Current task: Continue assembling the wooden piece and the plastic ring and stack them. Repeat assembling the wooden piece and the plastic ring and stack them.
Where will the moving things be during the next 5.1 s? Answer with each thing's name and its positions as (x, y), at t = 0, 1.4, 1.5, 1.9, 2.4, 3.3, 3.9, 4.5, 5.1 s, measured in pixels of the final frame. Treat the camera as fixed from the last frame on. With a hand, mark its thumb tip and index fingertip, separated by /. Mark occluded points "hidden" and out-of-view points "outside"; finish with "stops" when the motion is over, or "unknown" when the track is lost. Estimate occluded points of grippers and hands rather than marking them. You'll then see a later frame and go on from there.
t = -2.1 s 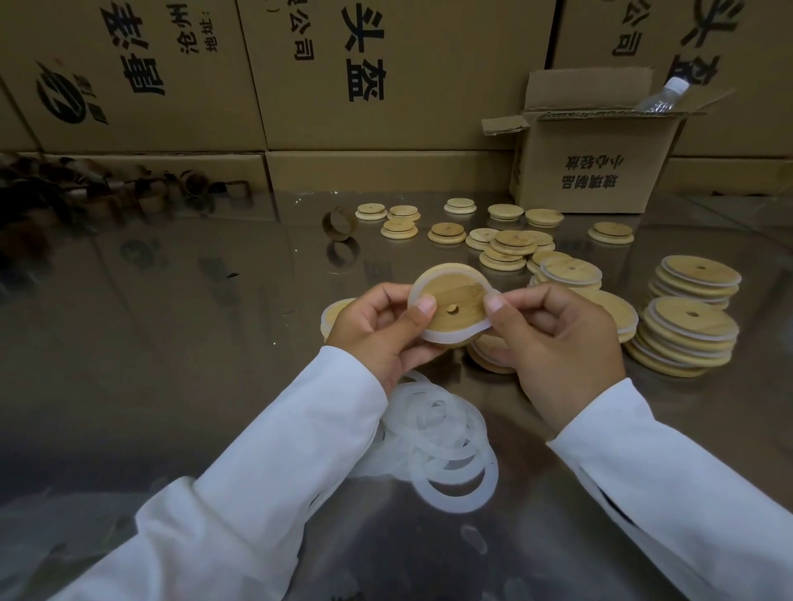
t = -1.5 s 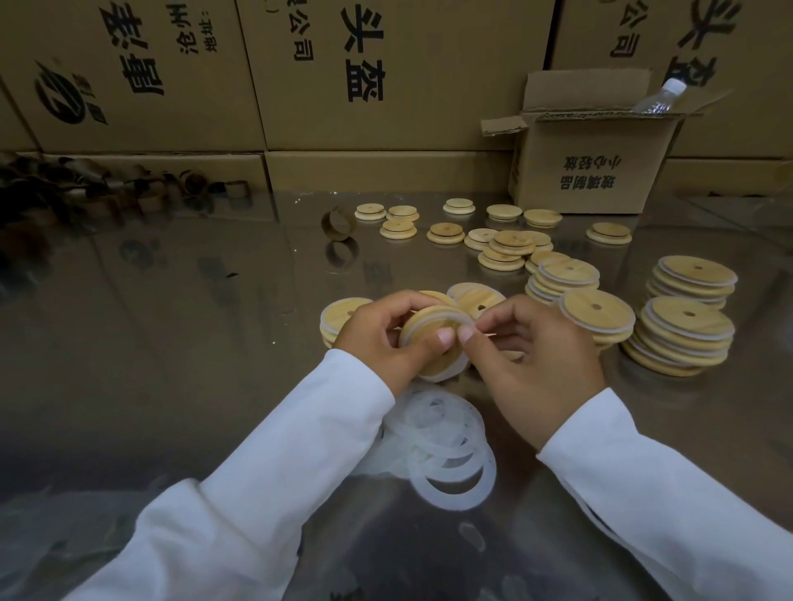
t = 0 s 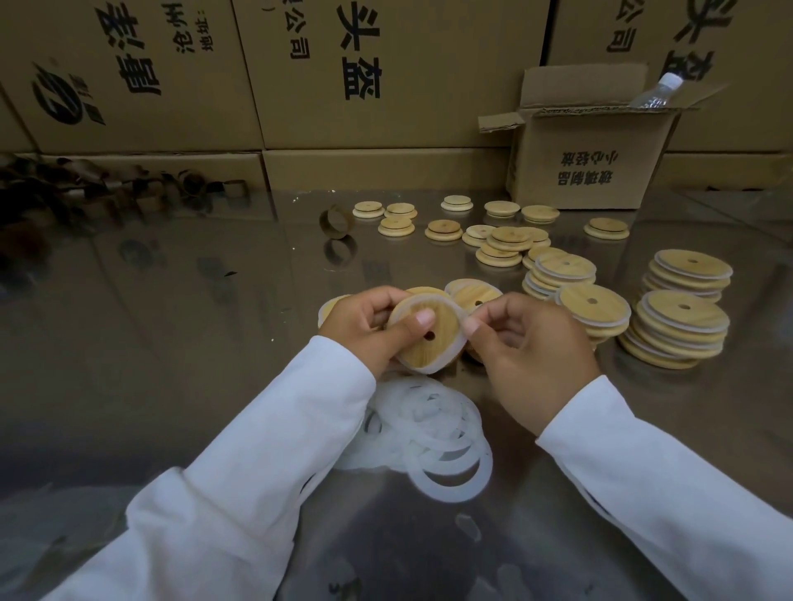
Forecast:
round wooden lid with hole: (428, 333) (436, 329) (434, 328) (438, 327) (434, 322) (434, 322) (433, 323) (341, 270) (347, 296)
translucent white plastic ring: (428, 333) (439, 329) (436, 328) (439, 327) (434, 322) (434, 322) (435, 324) (341, 270) (347, 298)
left hand: (429, 314)/(432, 311) (429, 310)/(432, 304) (428, 311)/(429, 307) (432, 320)/(428, 309) (426, 314)/(425, 301) (424, 315)/(425, 305) (423, 319)/(429, 309) (333, 261)/(323, 248) (324, 268)/(312, 261)
right hand: (463, 316)/(465, 325) (472, 305)/(474, 312) (469, 306)/(471, 314) (471, 307)/(474, 319) (469, 312)/(469, 316) (472, 315)/(469, 320) (466, 316)/(469, 315) (457, 320)/(467, 301) (471, 305)/(473, 286)

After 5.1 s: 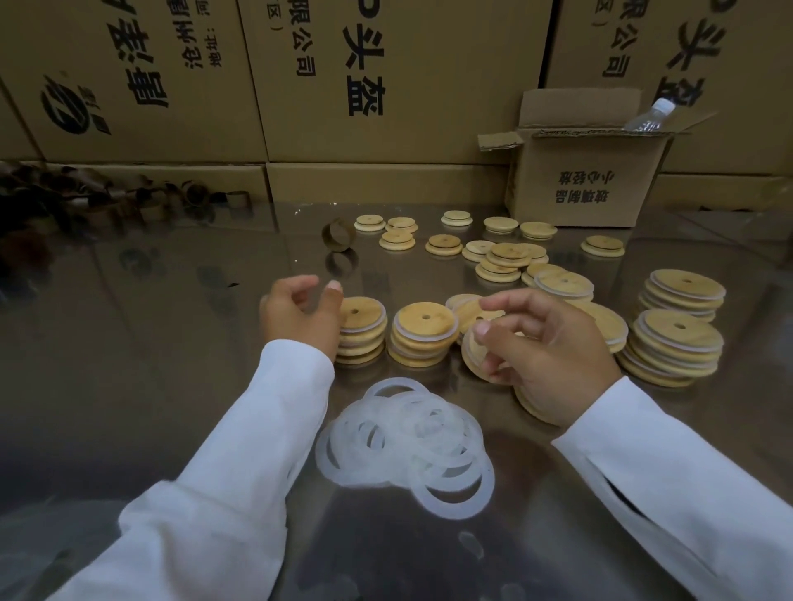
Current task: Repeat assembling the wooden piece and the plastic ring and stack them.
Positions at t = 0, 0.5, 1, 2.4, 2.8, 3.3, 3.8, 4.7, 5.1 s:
round wooden lid with hole: (511, 252) (511, 252) (491, 249) (400, 333) (398, 330) (389, 323) (425, 349) (440, 352) (436, 345)
translucent white plastic ring: hidden hidden hidden hidden (424, 411) (425, 403) (440, 353) (442, 348) (440, 344)
left hand: (328, 282)/(316, 276) (417, 308)/(423, 302) (420, 300)/(428, 301) (389, 307)/(401, 316) (386, 304)/(399, 312) (373, 298)/(389, 301) (415, 312)/(435, 322) (427, 327)/(447, 318) (421, 324)/(442, 309)
right hand: (473, 322)/(476, 304) (515, 203)/(508, 198) (493, 254)/(498, 243) (426, 392)/(429, 386) (435, 389)/(451, 400) (434, 375)/(435, 383) (468, 333)/(469, 337) (465, 328)/(470, 336) (467, 323)/(476, 334)

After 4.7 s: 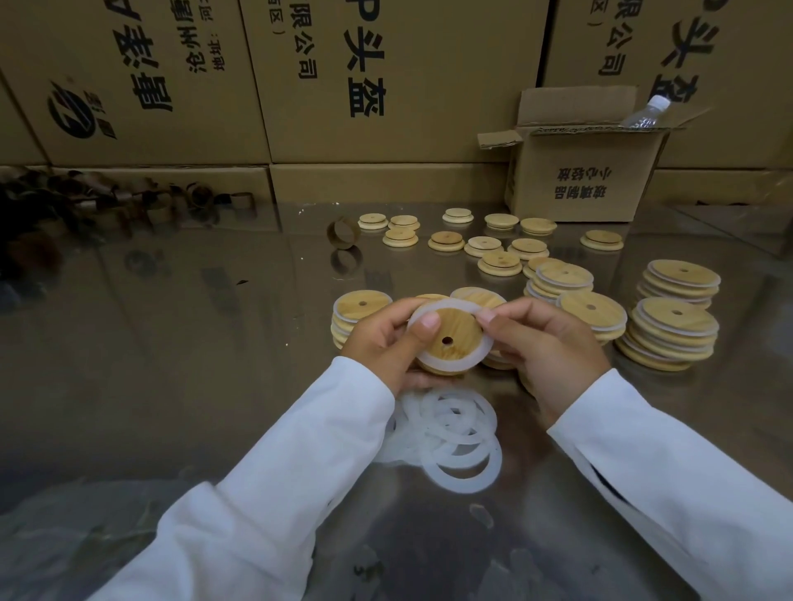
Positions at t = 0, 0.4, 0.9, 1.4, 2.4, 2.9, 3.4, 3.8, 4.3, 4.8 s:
round wooden lid with hole: (449, 337) (445, 330) (443, 335) (443, 333) (436, 317) (461, 338) (445, 345) (437, 335) (446, 349) (442, 338)
translucent white plastic ring: (450, 335) (449, 329) (446, 330) (446, 328) (438, 313) (459, 335) (446, 342) (437, 333) (447, 349) (444, 339)
left hand: (435, 315)/(453, 306) (431, 310)/(449, 297) (439, 316)/(448, 303) (429, 309)/(449, 303) (423, 299)/(438, 286) (457, 356)/(456, 319) (438, 321)/(448, 312) (429, 312)/(437, 304) (439, 323)/(444, 318) (428, 314)/(437, 308)
right hand: (471, 315)/(477, 323) (474, 310)/(482, 319) (472, 312)/(480, 322) (470, 310)/(473, 312) (464, 311)/(479, 299) (492, 304)/(490, 313) (476, 314)/(477, 324) (464, 321)/(472, 327) (473, 318)/(475, 330) (472, 313)/(476, 323)

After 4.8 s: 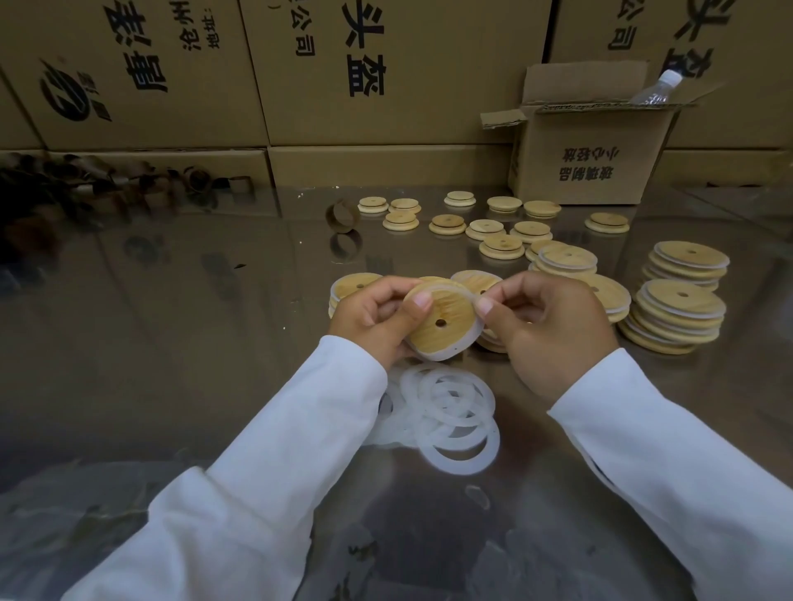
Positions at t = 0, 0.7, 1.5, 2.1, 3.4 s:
round wooden lid with hole: (440, 320) (446, 325) (445, 334) (437, 316) (421, 300)
translucent white plastic ring: (442, 321) (448, 325) (446, 334) (437, 316) (421, 300)
left hand: (426, 295)/(436, 289) (439, 310)/(440, 303) (443, 311)/(445, 309) (432, 298)/(431, 300) (415, 283)/(417, 280)
right hand: (471, 294)/(474, 304) (487, 300)/(482, 314) (472, 305)/(473, 311) (467, 301)/(466, 308) (465, 319)/(477, 303)

